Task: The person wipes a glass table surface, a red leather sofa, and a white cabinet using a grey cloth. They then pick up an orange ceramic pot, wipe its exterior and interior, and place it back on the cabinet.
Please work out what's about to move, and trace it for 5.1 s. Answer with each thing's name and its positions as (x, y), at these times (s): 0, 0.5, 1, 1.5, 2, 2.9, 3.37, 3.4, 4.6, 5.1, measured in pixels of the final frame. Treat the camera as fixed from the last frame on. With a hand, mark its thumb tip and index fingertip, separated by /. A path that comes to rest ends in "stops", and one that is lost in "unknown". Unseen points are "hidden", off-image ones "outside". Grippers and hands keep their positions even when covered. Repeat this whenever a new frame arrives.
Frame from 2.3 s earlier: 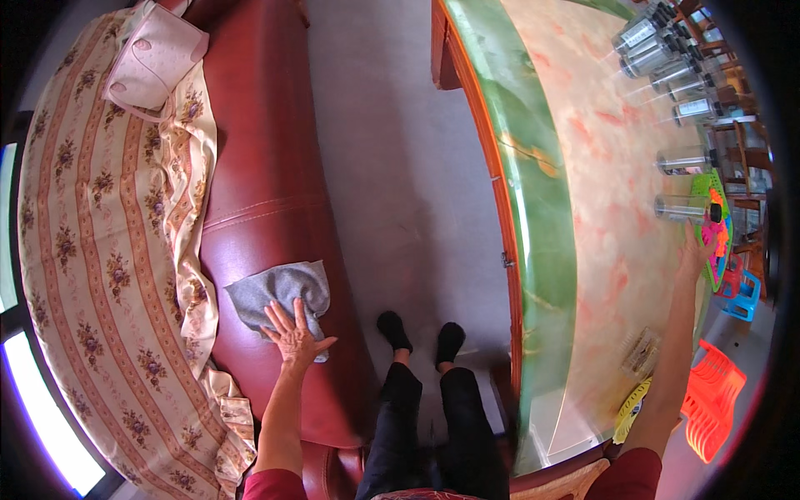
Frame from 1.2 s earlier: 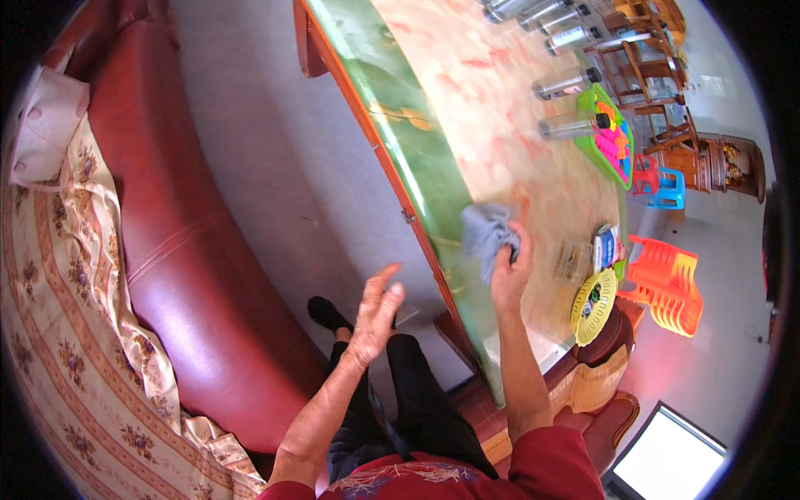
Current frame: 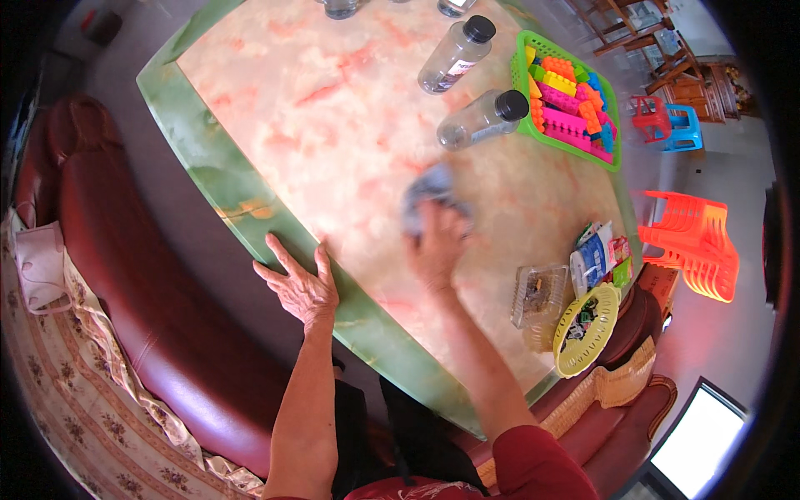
grey cloth: (432, 199) (528, 191) (473, 221) (521, 346) (456, 244) (417, 222) (518, 363) (523, 369) (487, 408) (478, 410)
left hand: (321, 246)/(267, 235) (319, 247)/(266, 238) (316, 243)/(262, 235) (318, 240)/(262, 233) (323, 246)/(269, 237) (310, 242)/(261, 233) (297, 229)/(248, 221) (296, 229)/(247, 221) (294, 222)/(245, 214) (309, 234)/(258, 225)
right hand: (404, 232)/(423, 197) (507, 206)/(526, 187) (444, 251)/(458, 226) (490, 358)/(516, 346) (417, 263)/(443, 239) (378, 256)/(392, 224) (485, 375)/(509, 362) (491, 375)/(516, 364) (459, 408)/(480, 405) (453, 403)/(476, 404)

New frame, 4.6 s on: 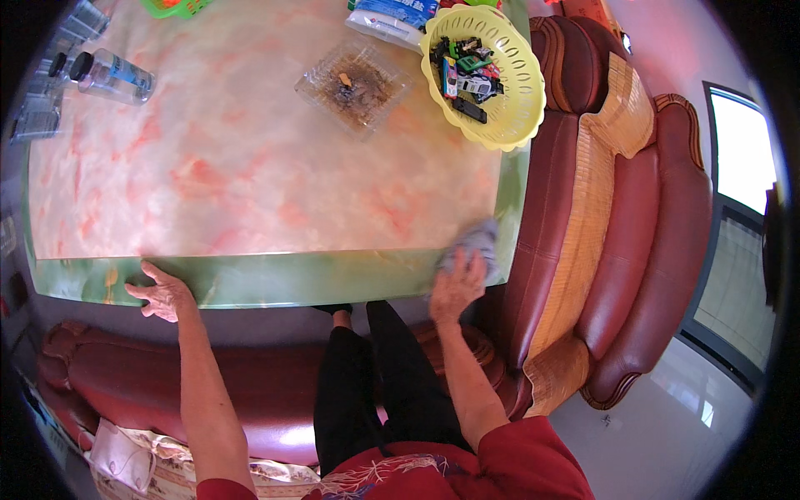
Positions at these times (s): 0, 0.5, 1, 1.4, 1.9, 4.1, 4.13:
grey cloth: (472, 247) (464, 258) (223, 187) (119, 156) (81, 135) (234, 230) (238, 229)
left hand: (143, 259)/(127, 287) (150, 257)/(132, 286) (163, 258)/(141, 286) (174, 261)/(147, 286) (178, 257)/(155, 285) (226, 365)/(238, 354) (226, 364)/(239, 354)
right hand: (443, 270)/(461, 251) (430, 270)/(457, 253) (242, 243)/(213, 223) (143, 197)/(114, 186) (91, 177)/(77, 163) (248, 241)/(247, 227) (254, 238)/(252, 226)

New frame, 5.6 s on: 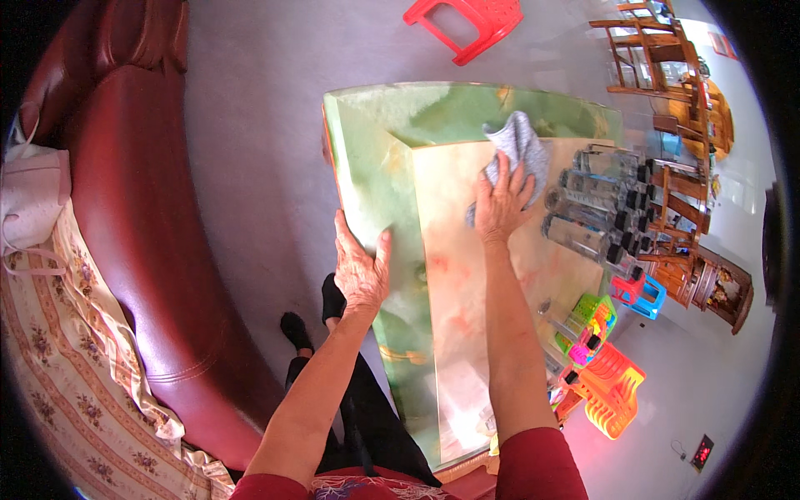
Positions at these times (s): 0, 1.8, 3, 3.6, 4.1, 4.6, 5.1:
grey cloth: (515, 156) (349, 187) (130, 279) (110, 159) (198, 265) (230, 372) (176, 392)
floral striped sofa cover: (69, 375) (69, 375) (69, 375) (69, 375) (69, 375) (97, 423) (101, 438)
left hand: (389, 232)/(335, 214) (165, 301)/(132, 287) (182, 297)/(148, 284) (182, 302)/(150, 289) (167, 310)/(135, 294) (152, 381)/(128, 382) (135, 399)/(137, 397)
right hand: (479, 176)/(500, 156) (358, 233)/(355, 205) (144, 310)/(126, 299) (96, 156)/(97, 136) (187, 253)/(193, 254) (224, 375)/(226, 357) (192, 411)/(182, 406)

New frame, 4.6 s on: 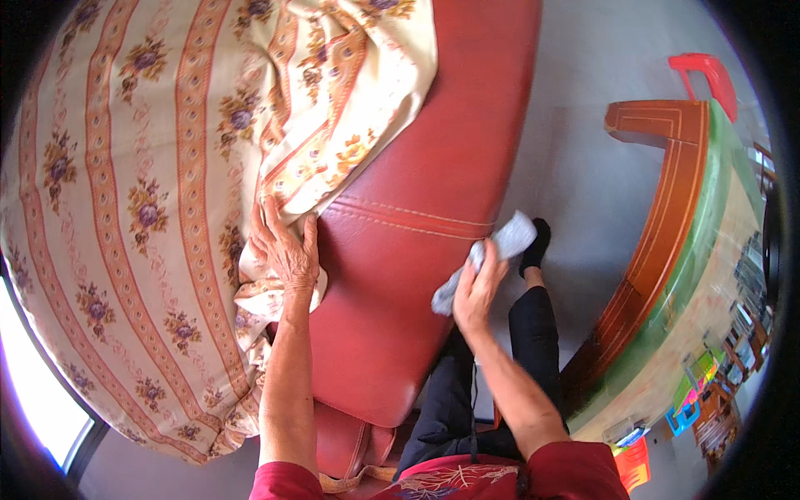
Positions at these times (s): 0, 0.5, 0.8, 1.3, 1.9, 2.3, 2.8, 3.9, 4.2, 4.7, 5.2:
grey cloth: (482, 260) (333, 256) (331, 356) (342, 171) (502, 208) (459, 271) (488, 146) (531, 104) outside outside outside
floral striped sofa cover: (175, 212) (152, 246) (146, 244) (150, 225) (171, 103) stops
left hand: (311, 219)/(267, 198) (248, 234)/(250, 233) (226, 238)/(237, 236) (230, 252)/(229, 240) (398, 244)/(359, 207) (464, 78)/(441, 27) (460, 41)/(413, 0) (481, 50)/(427, 8) (483, 54)/(427, 15) (487, 55)/(430, 16) (489, 58)/(433, 19)
right hand: (469, 261)/(488, 239) (339, 293)/(327, 279) (349, 369)/(343, 361) (328, 200)/(330, 185) (474, 200)/(507, 184) (468, 259)/(455, 255) (496, 119)/(482, 121) (503, 113)/(518, 94) (486, 21)/outside outside outside

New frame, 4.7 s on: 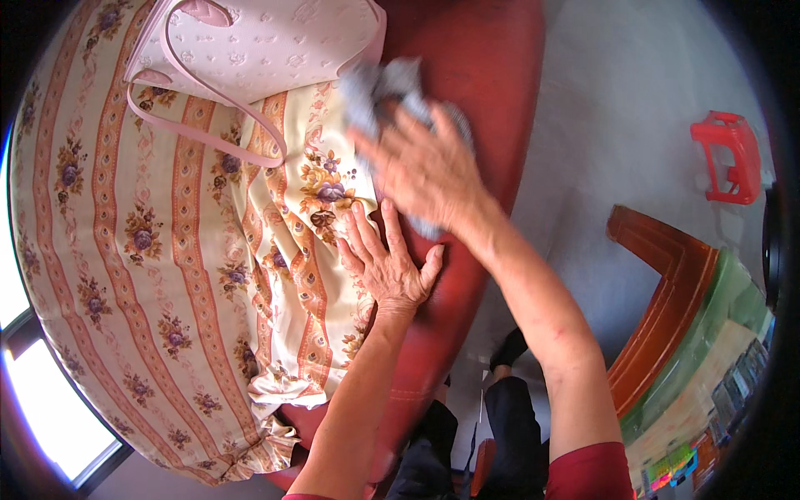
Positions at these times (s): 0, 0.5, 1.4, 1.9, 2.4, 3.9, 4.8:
grey cloth: (402, 119) (458, 62) (503, 232) (490, 232) (534, 42) outside (529, 7)
left hand: (443, 245)/(385, 204) (446, 246)/(388, 206) (432, 243)/(376, 205) (424, 249)/(363, 213) (421, 261)/(357, 230) (514, 30)/outside (507, 30)/outside
right hand: (379, 170)/(358, 131) (431, 114)/(432, 69) (512, 214)/(493, 208) (496, 214)/(477, 216) (515, 38)/(534, 29) outside (525, 8)/(522, 7)

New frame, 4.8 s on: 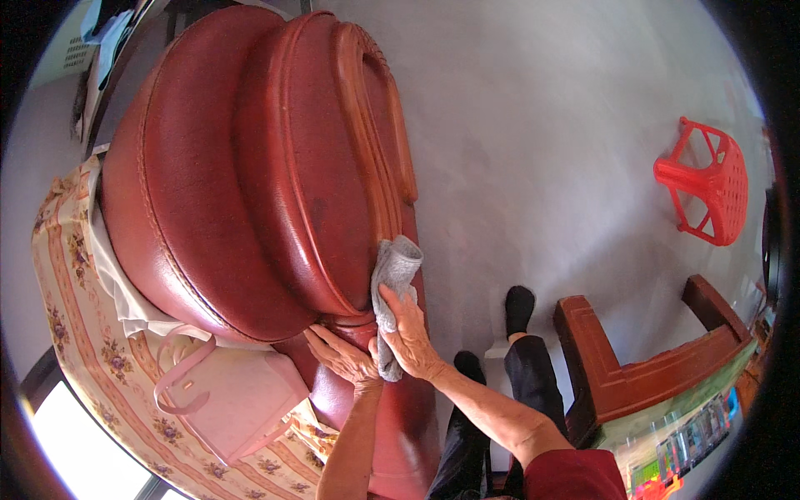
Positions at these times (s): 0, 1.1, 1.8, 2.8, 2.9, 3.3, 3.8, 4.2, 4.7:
grey cloth: (392, 287) (438, 378) (291, 193) (325, 241) (343, 264) (395, 345) (483, 379) (215, 335) (159, 246)
pink handbag: (235, 397) (235, 397) (235, 397) (235, 397) (235, 397) (215, 405) (210, 411) stops
left hand: (376, 336)/(313, 326) (377, 328)/(323, 316) (383, 324)/(342, 310) (372, 334)/(330, 320) (366, 365)/(321, 356) (274, 401)/(239, 377) (208, 407)/(181, 396) (235, 433)/(241, 419) (267, 436)/(267, 430)
right hand: (380, 327)/(388, 282) (436, 360)/(427, 361) (314, 256)/(307, 241) (338, 305)/(326, 289) (356, 319)/(341, 302) (409, 377)/(390, 366) (483, 379)/(462, 366) (239, 344)/(192, 326) (178, 276)/(157, 269)

